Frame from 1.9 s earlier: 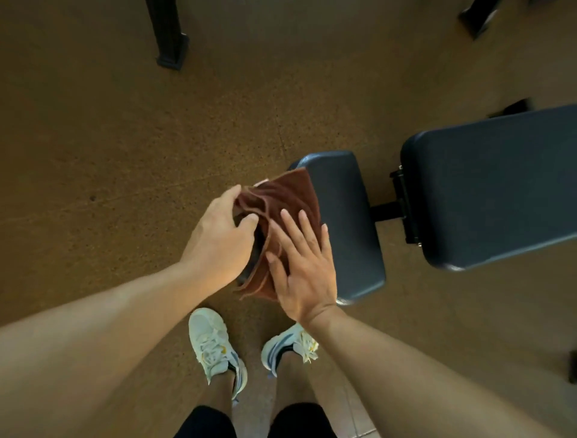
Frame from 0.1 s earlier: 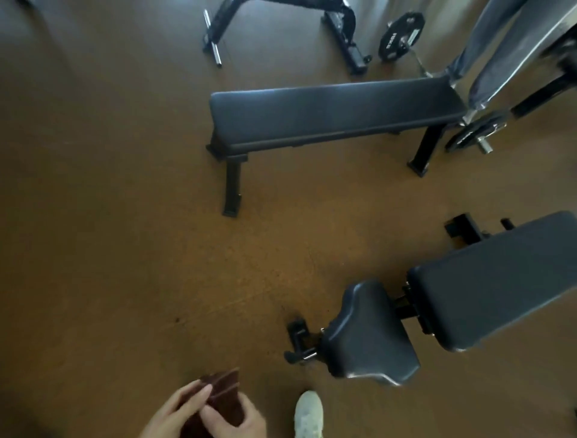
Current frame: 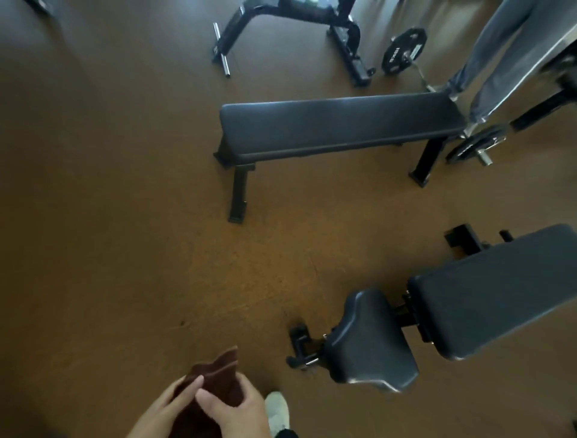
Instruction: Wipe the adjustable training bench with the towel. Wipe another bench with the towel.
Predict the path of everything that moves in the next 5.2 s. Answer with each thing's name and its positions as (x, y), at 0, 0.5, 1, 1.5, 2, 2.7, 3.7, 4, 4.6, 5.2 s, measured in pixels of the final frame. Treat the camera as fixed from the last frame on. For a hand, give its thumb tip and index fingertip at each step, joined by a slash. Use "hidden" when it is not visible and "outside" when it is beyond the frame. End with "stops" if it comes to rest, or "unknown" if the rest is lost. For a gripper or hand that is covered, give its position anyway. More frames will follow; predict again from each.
brown towel: (209, 396) (261, 291) (295, 186) (281, 83) (250, 130) (244, 120) (273, 134) (271, 109) (292, 106) (303, 124)
right hand: (184, 411)/(198, 384) (267, 272)/(264, 280) (302, 183)/(301, 181) (276, 89)/(279, 85) (235, 134)/(239, 123) (236, 125)/(229, 117) (263, 141)/(263, 131) (262, 110)/(260, 102) (282, 104)/(281, 99) (293, 134)/(291, 122)

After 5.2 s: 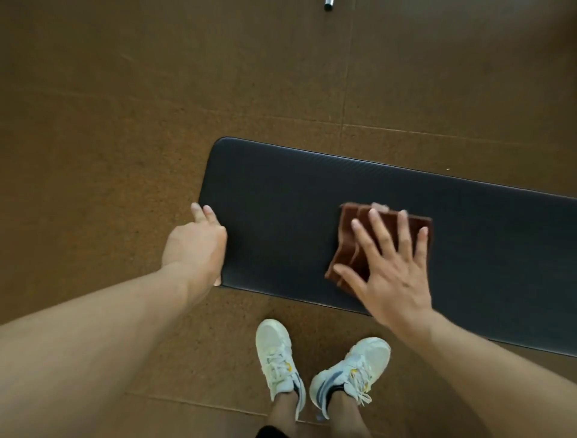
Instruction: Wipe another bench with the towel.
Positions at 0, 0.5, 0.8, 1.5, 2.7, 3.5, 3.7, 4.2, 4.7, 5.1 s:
brown towel: (380, 248) (276, 183) (330, 271) (450, 276) (424, 191) (535, 250) (532, 225) (564, 217) outside outside
left hand: (205, 271)/(203, 199) (200, 260)/(202, 198) (230, 278)/(216, 208) (375, 308)/(379, 232) (366, 294)/(377, 232) (468, 344)/(467, 288) (490, 323)/(487, 271) (534, 302)/(536, 251) outside/(553, 247) outside/(552, 250)
right hand: (341, 267)/(359, 223) (238, 204)/(246, 167) (309, 298)/(306, 263) (419, 292)/(423, 255) (388, 189)/(401, 158) (506, 255)/(507, 220) (497, 237)/(501, 203) (543, 220)/(537, 188) outside outside

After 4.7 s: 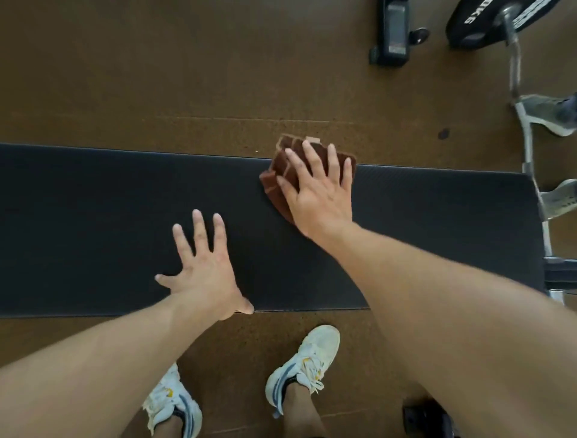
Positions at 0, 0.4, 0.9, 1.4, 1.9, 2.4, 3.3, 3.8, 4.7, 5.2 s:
brown towel: (308, 176) (321, 264) (295, 229) (244, 175) (362, 281) (392, 246) (467, 202) (529, 264) (360, 325) (405, 327)
left hand: (254, 297)/(213, 208) (268, 301)/(218, 212) (257, 302)/(216, 212) (167, 339)/(111, 276) (289, 315)/(264, 243) (353, 286)/(354, 219) (426, 258)/(412, 213) (430, 267)/(416, 216) (354, 295)/(340, 286) (387, 289)/(393, 281)
right hand: (280, 177)/(288, 151) (307, 307)/(301, 262) (269, 259)/(276, 223) (198, 175)/(225, 153) (343, 297)/(341, 266) (375, 265)/(371, 234) (454, 211)/(447, 185) (515, 267)/(527, 247) (373, 289)/(337, 297) (421, 280)/(379, 286)

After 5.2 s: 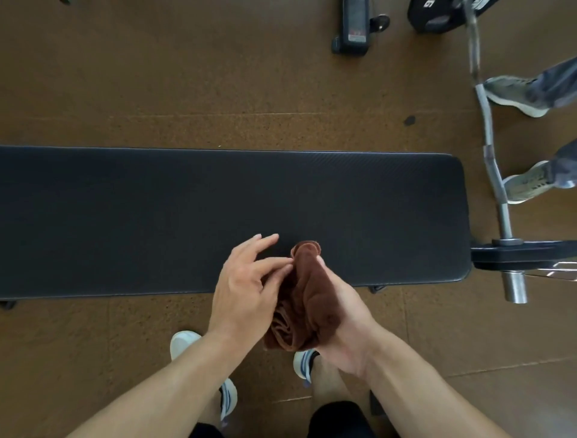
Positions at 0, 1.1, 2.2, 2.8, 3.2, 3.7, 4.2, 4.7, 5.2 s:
brown towel: (302, 300) (431, 234) (393, 188) (409, 172) (444, 242) (154, 174) (111, 177) (399, 223) (368, 247)
left hand: (285, 265)/(293, 258) (395, 251)/(389, 215) (246, 267)/(232, 184) (268, 292)/(255, 197) (275, 279)/(254, 192) (78, 251)/(44, 186) (106, 267)/(70, 188) (228, 279)/(231, 203) (229, 281)/(230, 207)
right hand: (318, 255)/(287, 264) (413, 229)/(443, 205) (373, 181)/(398, 171) (395, 169)/(403, 148) (425, 243)/(450, 240) (122, 182)/(154, 156) (105, 194)/(109, 165) (381, 229)/(401, 210) (342, 239)/(371, 237)

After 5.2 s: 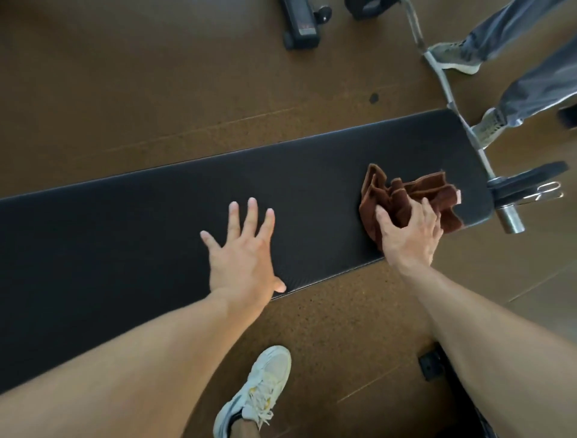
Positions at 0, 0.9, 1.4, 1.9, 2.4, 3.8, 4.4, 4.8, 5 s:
brown towel: (408, 206) outside (223, 199) (237, 252) outside outside (132, 284) (133, 318) outside
left hand: (288, 279)/(270, 202) outside (9, 383)/outside (15, 378)/outside outside outside outside outside outside
right hand: (382, 206)/(403, 198) outside (199, 209)/(225, 180) (203, 257)/(237, 239) outside outside (119, 315)/(127, 276) (107, 317)/(148, 302) outside

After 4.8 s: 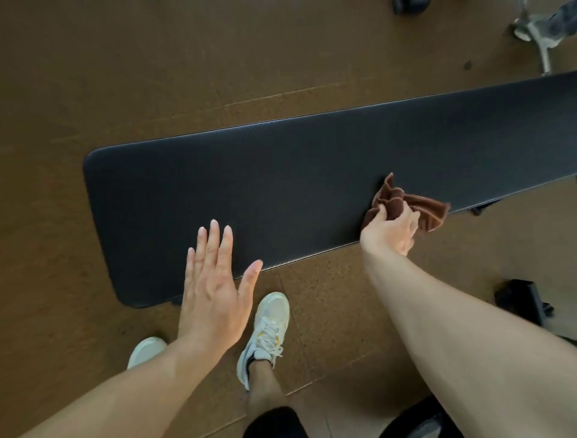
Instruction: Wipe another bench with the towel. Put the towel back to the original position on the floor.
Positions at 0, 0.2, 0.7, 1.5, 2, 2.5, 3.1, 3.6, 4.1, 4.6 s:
brown towel: (401, 208) (287, 231) outside hidden hidden hidden hidden hidden hidden hidden
left hand: (254, 261)/(226, 225) (158, 301)/(133, 262) outside unknown
right hand: (386, 206)/(404, 200) (257, 246)/(275, 221) outside unknown

